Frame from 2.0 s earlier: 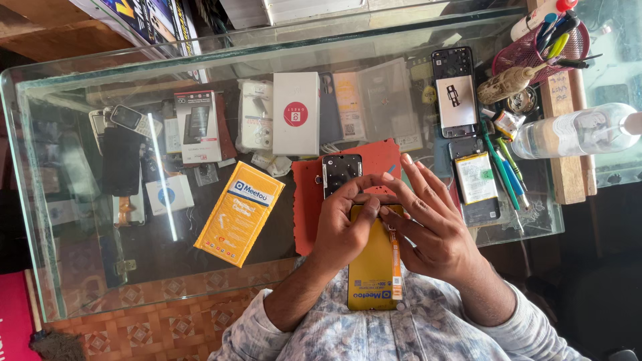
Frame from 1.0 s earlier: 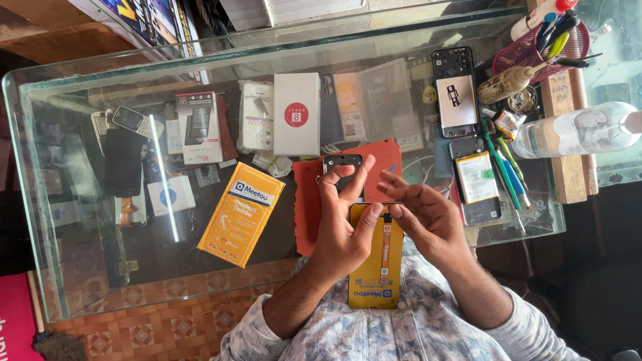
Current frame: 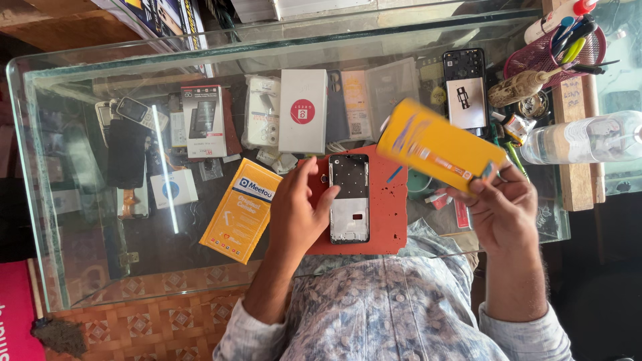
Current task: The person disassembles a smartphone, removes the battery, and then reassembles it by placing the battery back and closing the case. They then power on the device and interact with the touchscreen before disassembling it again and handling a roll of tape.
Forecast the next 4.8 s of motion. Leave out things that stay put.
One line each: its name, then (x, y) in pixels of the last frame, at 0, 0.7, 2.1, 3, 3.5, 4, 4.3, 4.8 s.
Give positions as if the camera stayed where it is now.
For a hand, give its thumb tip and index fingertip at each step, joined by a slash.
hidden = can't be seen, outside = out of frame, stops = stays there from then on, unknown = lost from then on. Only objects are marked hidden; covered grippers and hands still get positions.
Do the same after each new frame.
replacement phone screen with yellow backing: (441, 146) (450, 176) (429, 178) (415, 212) (400, 214) (386, 211) (382, 207) (365, 202)
opened smartphone body: (349, 199) (350, 206) (362, 194) (366, 215) (374, 222) (376, 215) (372, 210) (362, 209)
left hand: (337, 189)/(313, 159) (347, 180)/(340, 165) (349, 193)/(339, 164) (347, 217)/(334, 176) (371, 236)/(364, 196) (378, 248)/(370, 204) (376, 243)/(367, 201) (305, 170)/(345, 152)
right hand: (481, 181)/(479, 164) (488, 193)/(427, 172) (430, 204)/(433, 162) (418, 250)/(417, 187) (400, 253)/(409, 185) (392, 260)/(398, 202) (389, 264)/(392, 202) (426, 262)/(398, 205)

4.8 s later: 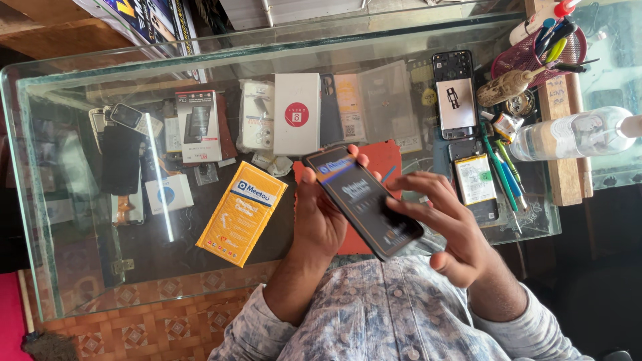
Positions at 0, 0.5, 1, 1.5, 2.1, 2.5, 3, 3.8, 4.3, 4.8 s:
opened smartphone body: (360, 203) (351, 199) (368, 169) (363, 210) (384, 221) (400, 219) (402, 221) (422, 245) (419, 236) (371, 212)
yellow Meetoo box: (241, 214) (241, 214) (241, 214) (241, 214) (241, 214) (241, 214) (241, 214) (241, 214) (281, 236) (278, 235)
left hand: (302, 170)/(342, 152) (293, 165)/(337, 148) (283, 175)/(290, 136) (353, 217)/(360, 170) (371, 227)/(379, 187) (388, 240)/(390, 196) (382, 242)/(396, 199) (380, 269)/(413, 236) (386, 258)/(410, 221) (362, 202)/(370, 169)
right hand: (422, 257)/(394, 203) (389, 234)/(400, 223) (400, 213)/(413, 189) (400, 212)/(403, 201) (393, 215)/(423, 188) (397, 233)/(403, 195) (398, 240)/(409, 195) (410, 265)/(425, 228) (406, 254)/(422, 225) (425, 203)/(424, 162)

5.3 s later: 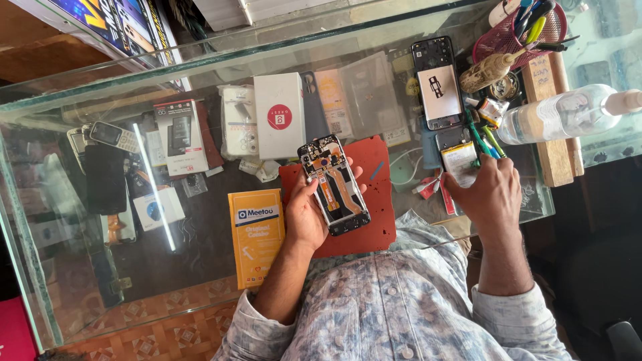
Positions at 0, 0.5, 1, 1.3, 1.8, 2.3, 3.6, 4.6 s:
white phone battery with yellow edges: (460, 163) (463, 160) (447, 166) (422, 177) (458, 167) (477, 169) (441, 197) (428, 190)
left hand: (315, 178)/(331, 151) (315, 179)/(329, 151) (316, 172)/(334, 155) (318, 173)/(335, 156) (318, 172)/(336, 154) (316, 171)/(335, 153) (312, 171)/(327, 150) (301, 173)/(320, 152)
right hand: (445, 180)/(485, 159) (450, 174)/(482, 156) (438, 191)/(459, 155) (434, 182)/(399, 170) (485, 171)/(436, 162) (461, 174)/(450, 152) (440, 205)/(439, 180) (434, 202)/(429, 172)

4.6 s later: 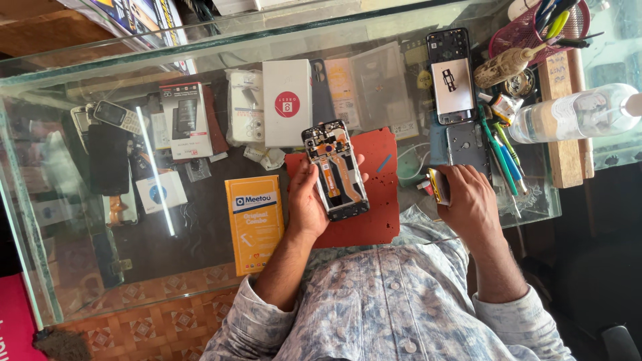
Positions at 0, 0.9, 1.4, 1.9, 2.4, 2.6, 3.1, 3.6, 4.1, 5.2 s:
opened smartphone body: (335, 170) (302, 183) (300, 180) (298, 178) (297, 178) (297, 181) (300, 179) (302, 184) (310, 184) (349, 178)
white phone battery with yellow edges: (438, 186) (432, 187) (412, 190) (431, 179) (454, 170) (447, 170) (426, 165) (418, 160) (470, 159) (359, 195)
left hand: (310, 163)/(330, 142) (276, 178)/(292, 153) (274, 176)/(292, 153) (272, 172)/(290, 149) (270, 173)/(290, 150) (271, 174)/(291, 152) (276, 171)/(293, 151) (277, 178)/(294, 157) (285, 175)/(303, 156) (334, 180)/(344, 158)
right hand: (443, 198)/(439, 167) (421, 185)/(427, 168) (409, 196)/(407, 169) (422, 176)/(423, 163) (444, 164)/(452, 156) (436, 167)/(444, 155) (431, 175)/(430, 149) (424, 166)/(429, 146) (452, 170)/(473, 145) (366, 209)/(375, 179)

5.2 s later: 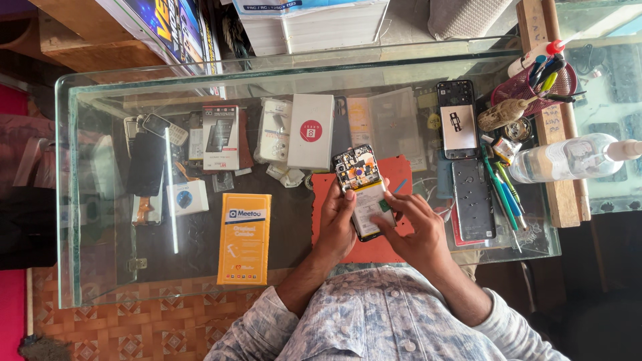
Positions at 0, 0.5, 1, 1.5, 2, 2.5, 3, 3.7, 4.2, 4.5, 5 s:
opened smartphone body: (364, 192) (365, 193) (368, 197) (384, 211) (390, 214) (384, 212) (358, 205) (368, 221) stops
white phone battery with yellow edges: (371, 209) (369, 209) (371, 208) (384, 226) (387, 229) (386, 226) (365, 208) hidden hidden hidden hidden
left hand: (351, 191)/(361, 173) (351, 189)/(362, 172) (365, 197)/(368, 177) (380, 215)/(383, 189) (385, 222)/(388, 196) (378, 215)/(382, 193) (327, 195)/(348, 169) (364, 202)/(353, 195) (368, 205)/(354, 197) stops
right hand: (376, 222)/(387, 194) (373, 238)/(377, 202) (373, 238)/(377, 205) (405, 206)/(407, 194) (404, 204)/(407, 195) (404, 203)/(404, 184) (373, 241)/(370, 213) (383, 217)/(382, 221) (383, 218)/(383, 223) stops

